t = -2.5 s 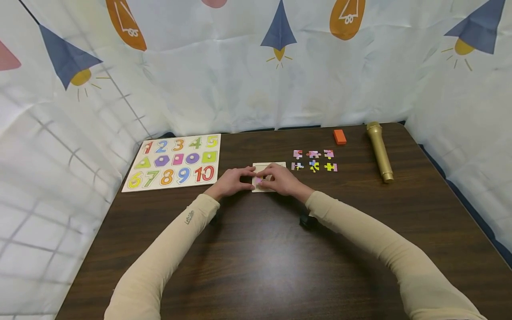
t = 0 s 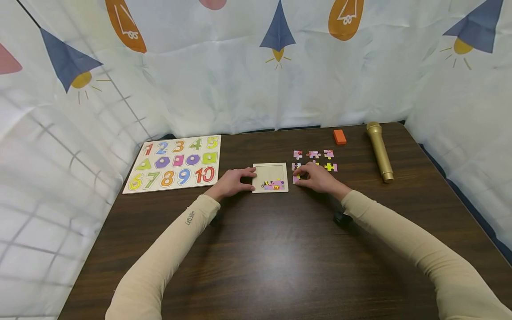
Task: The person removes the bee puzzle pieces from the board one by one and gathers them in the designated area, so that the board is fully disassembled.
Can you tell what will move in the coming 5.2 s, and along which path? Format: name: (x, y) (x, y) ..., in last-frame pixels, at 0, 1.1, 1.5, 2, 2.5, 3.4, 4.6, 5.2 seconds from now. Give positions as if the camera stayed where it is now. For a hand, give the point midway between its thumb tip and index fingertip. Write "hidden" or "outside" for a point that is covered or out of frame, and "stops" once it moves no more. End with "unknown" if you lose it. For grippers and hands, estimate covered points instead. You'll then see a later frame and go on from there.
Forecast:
right hand: (288, 180) (276, 177) (260, 183) stops

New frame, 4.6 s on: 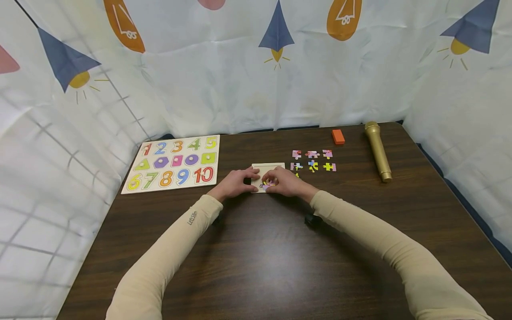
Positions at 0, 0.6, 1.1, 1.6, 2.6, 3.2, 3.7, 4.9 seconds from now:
pink edge puzzle piece with bee stripes: (266, 186) (266, 185) (266, 185) (266, 185) (273, 182) (315, 179) stops
right hand: (257, 187) (256, 186) (256, 185) (256, 186) (265, 181) (307, 178) stops

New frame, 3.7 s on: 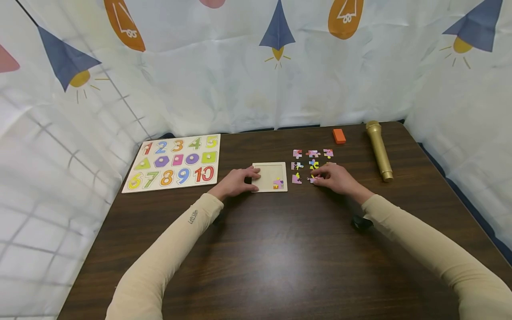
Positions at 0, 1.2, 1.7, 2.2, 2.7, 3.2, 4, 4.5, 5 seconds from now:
right hand: (307, 179) (307, 179) (307, 180) (307, 180) (304, 177) (276, 182) (267, 187) stops

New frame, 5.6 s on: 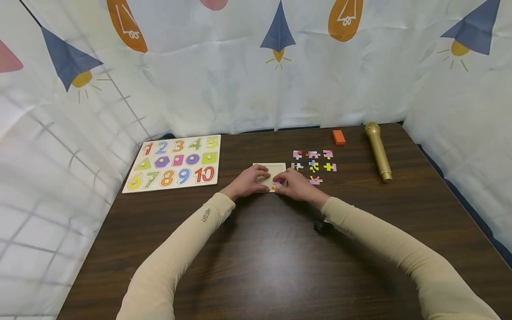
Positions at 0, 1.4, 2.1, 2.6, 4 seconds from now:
pink corner puzzle piece with orange and purple patches: (278, 185) (293, 178) (336, 181) (331, 182) (331, 181)
right hand: (267, 188) (284, 179) (329, 180) (324, 181) (324, 181)

